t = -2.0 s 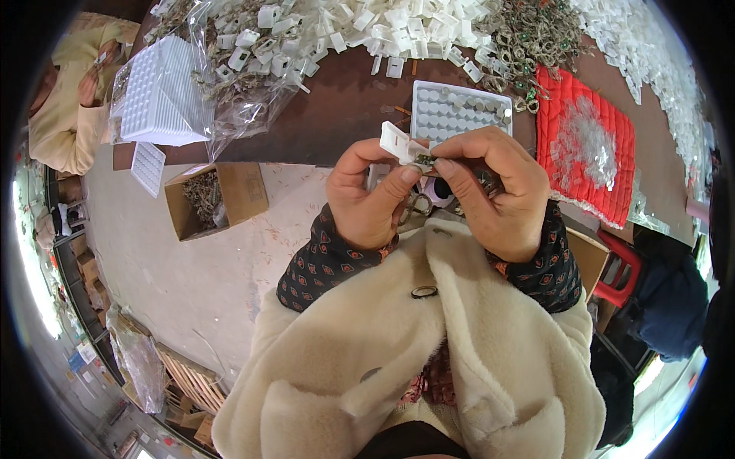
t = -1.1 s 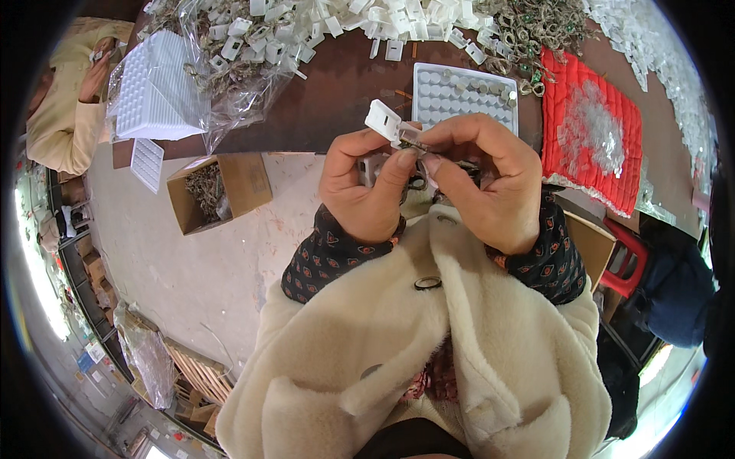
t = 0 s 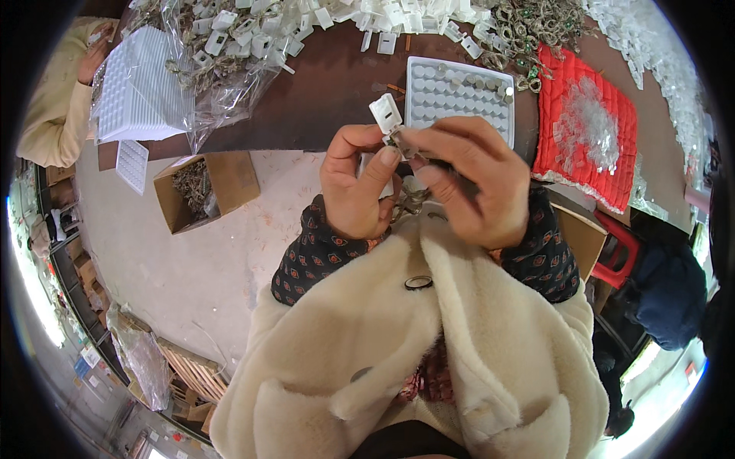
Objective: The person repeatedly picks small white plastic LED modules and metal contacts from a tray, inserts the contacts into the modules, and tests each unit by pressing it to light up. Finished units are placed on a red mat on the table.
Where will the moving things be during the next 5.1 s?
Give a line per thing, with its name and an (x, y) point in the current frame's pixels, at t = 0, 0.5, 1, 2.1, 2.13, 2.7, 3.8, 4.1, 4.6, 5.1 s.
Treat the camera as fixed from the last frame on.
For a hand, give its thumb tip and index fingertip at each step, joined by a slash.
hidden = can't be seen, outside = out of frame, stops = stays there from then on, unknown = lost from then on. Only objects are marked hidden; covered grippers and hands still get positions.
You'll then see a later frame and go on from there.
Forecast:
white hinged plastic battery case: (390, 120) (387, 119) (391, 115) (399, 115) (400, 115) (403, 118) (416, 145) (422, 145) (415, 148) (395, 144)
coiled LED wire with green circuit board: (411, 189) (409, 183) (413, 178) (418, 179) (418, 179) (417, 182) (421, 186) (428, 191) (421, 191) (410, 205)
assembled white LED module with wire: (377, 174) (373, 169) (372, 164) (378, 164) (378, 164) (383, 167) (397, 186) (397, 188) (397, 189) (389, 190)
left hand: (386, 154)/(378, 137) (378, 139)/(379, 127) (378, 134)/(383, 121) (388, 136)/(389, 122) (386, 135)/(388, 122) (387, 135)/(396, 129) (393, 138)/(413, 126) (400, 146)/(415, 134) (394, 141)/(414, 131) (372, 141)/(394, 129)
right hand: (440, 156)/(430, 129) (466, 86)/(464, 73) (452, 75)/(444, 60) (453, 115)/(450, 87) (463, 103)/(463, 77) (435, 130)/(432, 115) (431, 164)/(424, 145) (438, 146)/(430, 125) (431, 166)/(423, 148) (421, 177)/(418, 154)

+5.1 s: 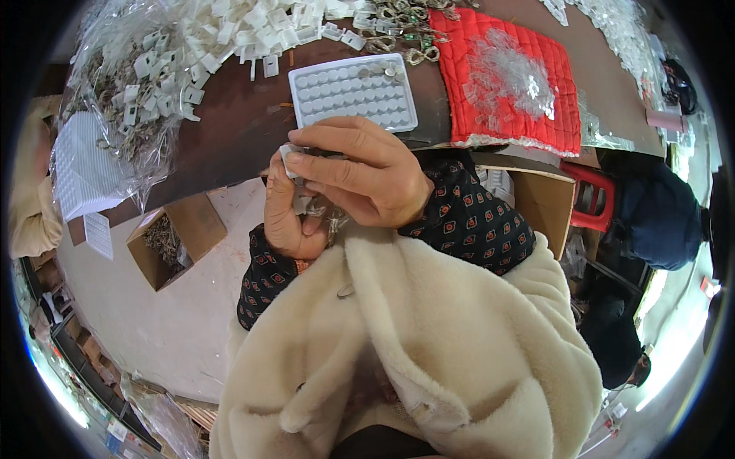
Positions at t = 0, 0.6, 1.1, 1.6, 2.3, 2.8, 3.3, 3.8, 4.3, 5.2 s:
white hinged plastic battery case: (289, 160) (325, 159) (335, 160) (342, 163) (352, 167) (346, 168) (347, 166) (347, 170) (346, 170) hidden
coiled LED wire with green circuit board: (327, 211) (352, 189) (356, 190) (354, 193) (364, 194) (352, 201) (353, 193) (354, 200) (350, 201) (342, 207)
assembled white LED module with wire: (303, 203) (319, 201) (322, 202) (325, 203) (323, 197) (322, 193) (319, 189) (316, 185) (318, 189) (317, 200)
left hand: (273, 162)/(295, 145) (303, 161)/(316, 147) (314, 165)/(325, 147) (321, 162)/(332, 149) (340, 170)/(340, 159) (334, 167)/(333, 155) (332, 174)/(333, 159) (333, 169)/(332, 158) (332, 168)/(333, 152) (311, 164)/(317, 171)
right hand: (319, 183)/(297, 164) (484, 119)/(486, 112) (490, 116)/(494, 107) (491, 106)/(493, 96) (379, 158)/(372, 151) (372, 162)/(366, 154) (369, 154)/(365, 146) (365, 159)/(358, 149) (376, 147)/(363, 136) (421, 21)/(429, 14)

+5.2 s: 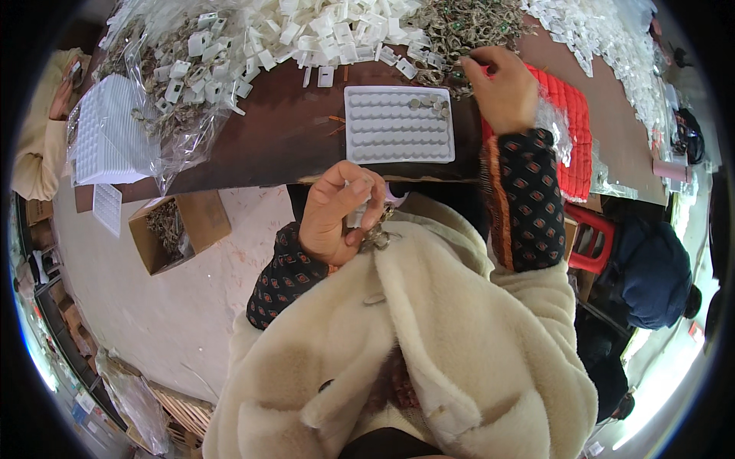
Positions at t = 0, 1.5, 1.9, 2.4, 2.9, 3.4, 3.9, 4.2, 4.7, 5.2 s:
white hinged plastic battery case: hidden hidden (354, 154) (357, 172) (337, 168) (335, 164) (327, 156) (329, 158) (317, 151) (336, 149)
coiled LED wire with green circuit board: hidden (422, 168) (395, 157) (378, 151) (365, 177) (357, 183) (359, 178) (364, 190) (353, 190) (363, 192)
left hand: (357, 180)/(360, 187) (299, 66)/(287, 64) (318, 153)/(324, 148) (382, 200)/(362, 153) (360, 190)/(339, 165) (355, 194)/(325, 175) (347, 185)/(317, 172) (340, 191)/(315, 172) (322, 173)/(308, 157) (325, 171)/(324, 157)
right hand: (468, 60)/(475, 55) (432, 176)/(435, 165) (414, 163)/(406, 148) (393, 160)/(387, 140) (383, 179)/(375, 166) (373, 194)/(362, 174) (372, 187)/(370, 162) (375, 180)/(380, 165) (387, 191)/(371, 172) (443, 113)/(443, 100)

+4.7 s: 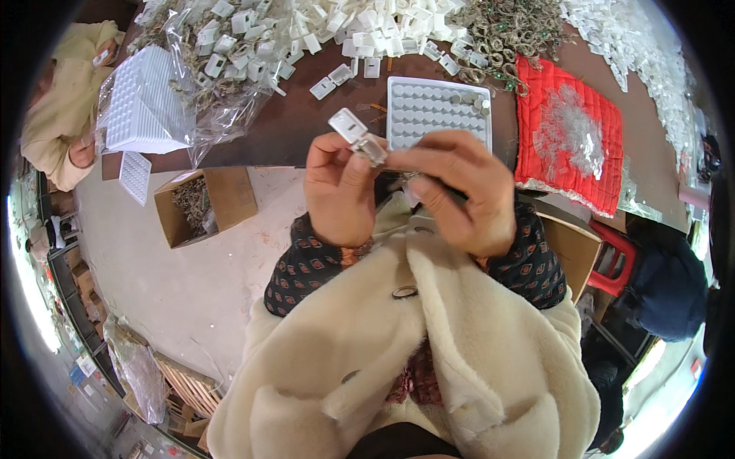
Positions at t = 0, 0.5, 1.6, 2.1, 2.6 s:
white hinged plastic battery case: (357, 135) (376, 136) (412, 140) (414, 138) (408, 140)
coiled LED wire with green circuit board: (390, 178) (400, 181) (419, 190) stops
left hand: (361, 158)/(348, 141) (364, 156)/(363, 143) (398, 164)/(397, 147) (401, 163)/(401, 148) (392, 155)/(397, 143)
right hand: (423, 182)/(410, 161) (482, 112)/(483, 99) (432, 158)/(427, 147) (428, 175)/(421, 152) (490, 110)/(486, 96)

